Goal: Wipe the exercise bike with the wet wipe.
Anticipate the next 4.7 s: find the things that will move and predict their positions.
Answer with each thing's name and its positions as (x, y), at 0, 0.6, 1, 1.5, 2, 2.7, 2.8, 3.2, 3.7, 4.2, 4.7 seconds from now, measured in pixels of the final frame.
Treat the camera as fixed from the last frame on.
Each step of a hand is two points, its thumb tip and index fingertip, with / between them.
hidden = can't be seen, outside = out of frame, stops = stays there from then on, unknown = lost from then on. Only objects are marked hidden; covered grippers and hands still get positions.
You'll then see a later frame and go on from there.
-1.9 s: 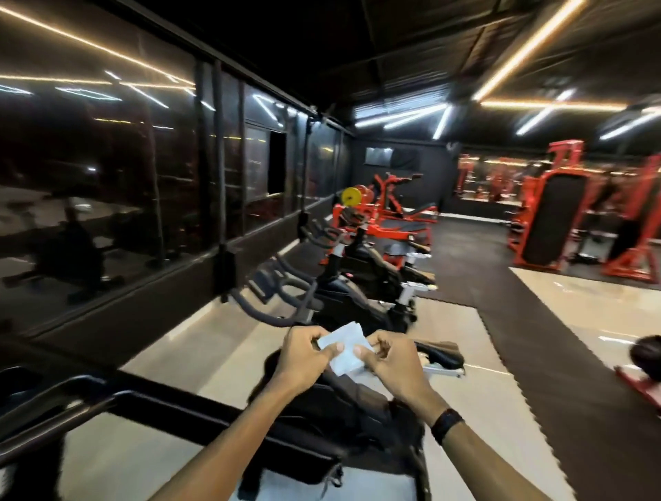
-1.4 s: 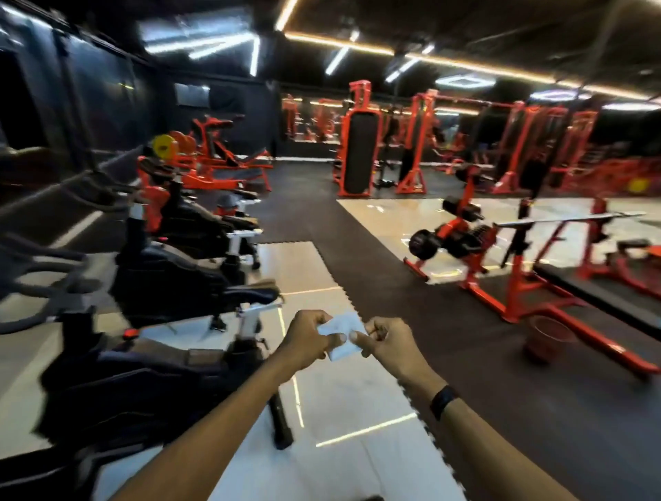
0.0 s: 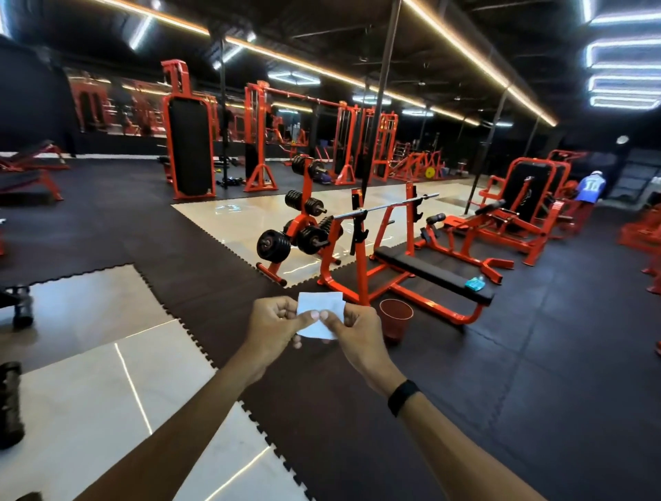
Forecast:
white wet wipe: (320, 312) (313, 324) (235, 329) (69, 350) (28, 329) outside outside outside outside outside hidden
left hand: (314, 314)/(306, 320) (303, 325)/(294, 331) (219, 334)/(214, 340) (53, 355)/(54, 359) (18, 334)/(18, 340) outside outside outside outside outside unknown
right hand: (319, 313)/(318, 319) (314, 324)/(316, 331) (232, 329)/(233, 326) (71, 351)/(87, 333) (44, 324)/(48, 320) outside outside outside outside outside unknown

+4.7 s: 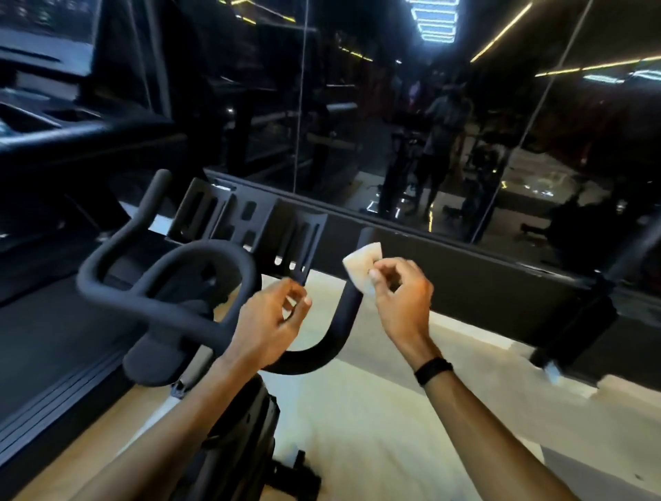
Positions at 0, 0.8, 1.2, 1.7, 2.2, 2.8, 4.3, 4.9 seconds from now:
white wet wipe: (362, 267) (348, 275) (332, 306) (300, 364) (375, 238) (337, 335) (308, 340) (318, 341)
left hand: (313, 297)/(306, 299) (314, 299)/(295, 316) (309, 308)/(294, 327) (299, 292)/(297, 314) (301, 293)/(294, 315) (303, 297)/(294, 320) (251, 273)/(245, 271) (234, 273)/(229, 267)
right hand: (373, 274)/(373, 270) (359, 288)/(351, 274) (343, 319)/(335, 304) (316, 342)/(308, 336) (376, 248)/(378, 240) (345, 349)/(336, 359) (311, 339)/(310, 335) (236, 345)/(234, 333)

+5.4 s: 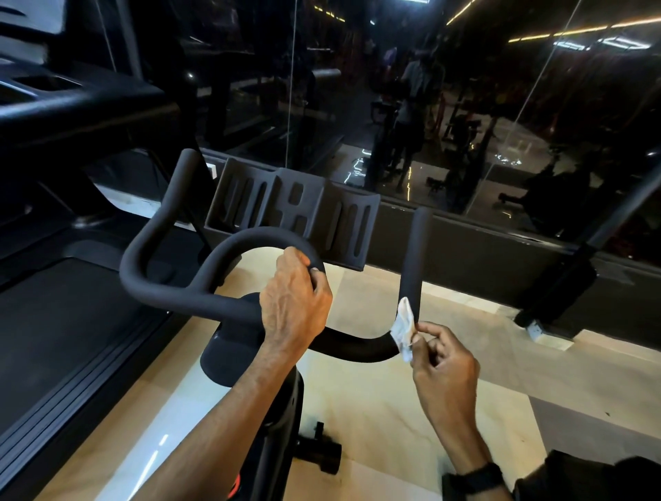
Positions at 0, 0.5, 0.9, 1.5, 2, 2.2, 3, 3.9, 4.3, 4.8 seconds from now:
white wet wipe: (404, 327) (411, 307) (417, 315) (355, 343) (344, 346) (431, 332) (332, 324) (317, 281) (283, 227) (195, 267)
left hand: (310, 265)/(306, 262) (313, 265)/(308, 262) (317, 268)/(310, 265) (312, 265)/(308, 265) (302, 267)/(302, 269) (305, 266)/(307, 269) (300, 270)/(306, 268) (262, 257)/(264, 266) (256, 256)/(260, 271) (239, 263)/(241, 275)
right hand: (414, 340)/(411, 329) (422, 319)/(424, 314) (415, 328)/(418, 323) (348, 362)/(352, 360) (342, 368)/(354, 365) (429, 347)/(438, 346) (337, 320)/(334, 322) (317, 268)/(316, 269) (282, 225)/(279, 225) (194, 264)/(190, 265)

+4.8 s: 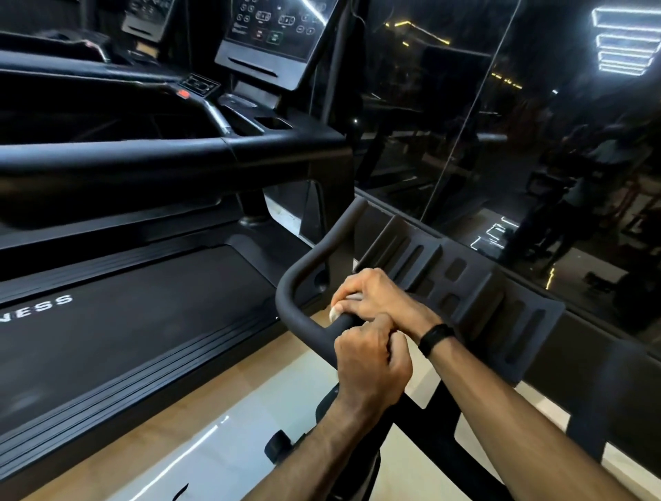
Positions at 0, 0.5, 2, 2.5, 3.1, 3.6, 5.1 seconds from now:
white wet wipe: (338, 311) (351, 315) (402, 390) (350, 344) (366, 412) (362, 352) (330, 401)
left hand: (387, 330)/(387, 344) (398, 343)/(395, 360) (327, 279)/(336, 282) (324, 281)/(330, 289) (325, 290)/(333, 296) stops
right hand: (338, 308)/(334, 306) (358, 323)/(353, 321) (407, 375)/(399, 376) (353, 339)/(352, 347) (395, 437)/(372, 432) (369, 350)/(360, 349) (345, 459)/(321, 415)

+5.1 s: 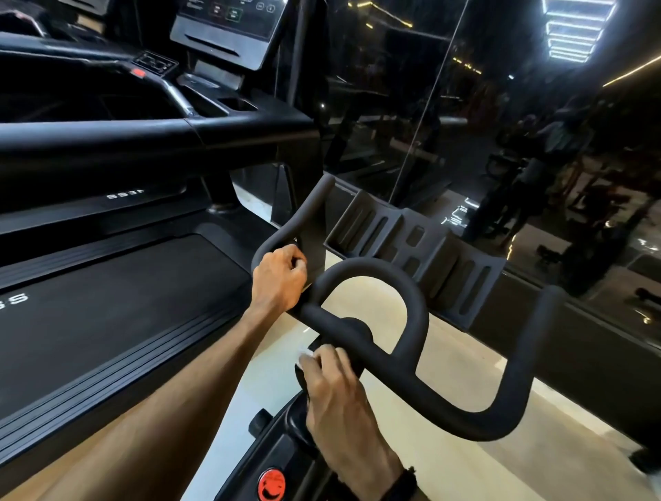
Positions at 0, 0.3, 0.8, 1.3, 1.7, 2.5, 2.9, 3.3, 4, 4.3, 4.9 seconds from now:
white wet wipe: (307, 355) (346, 377) (314, 384) (314, 329) (284, 307) (295, 203) (327, 171) (296, 211) (282, 291) (306, 171) (279, 208)
left hand: (297, 261)/(307, 266) (296, 260)/(306, 265) (295, 259)/(305, 263) (292, 250)/(299, 254) (234, 230)/(252, 231) (269, 207)/(269, 212) (269, 208)/(273, 220) (237, 201)/(256, 216) (223, 203)/(245, 214) (251, 214)/(252, 219) (240, 217)/(246, 219)
right hand: (322, 402)/(299, 367) (368, 390)/(347, 371) (324, 389)/(311, 383) (329, 334)/(315, 329) (288, 308)/(280, 306) (301, 199)/(300, 198) (339, 177)/(335, 173) (308, 220)/(301, 216) (295, 285)/(287, 285) (311, 167)/(306, 162) (297, 191)/(295, 191)

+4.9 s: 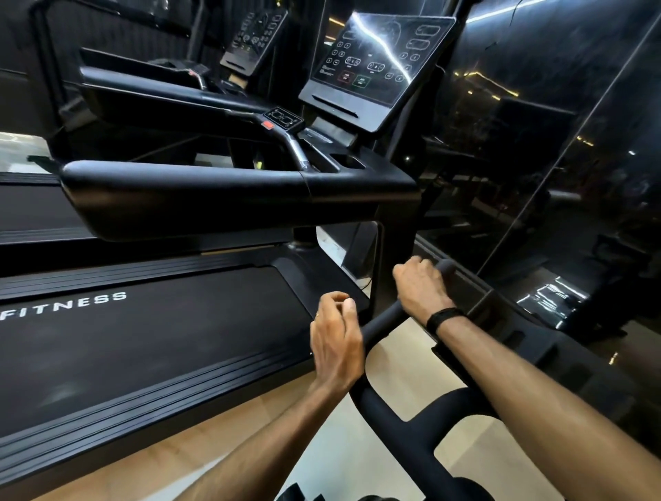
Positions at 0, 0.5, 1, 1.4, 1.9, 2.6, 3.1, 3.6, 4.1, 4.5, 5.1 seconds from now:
white wet wipe: (388, 293) (355, 325) (424, 441) outside outside hidden hidden hidden hidden outside hidden
left hand: (348, 301)/(351, 302) (313, 312)/(319, 316) (374, 393)/(378, 402) outside outside unknown
right hand: (408, 274)/(404, 271) (358, 332)/(358, 336) (398, 497)/outside outside outside unknown

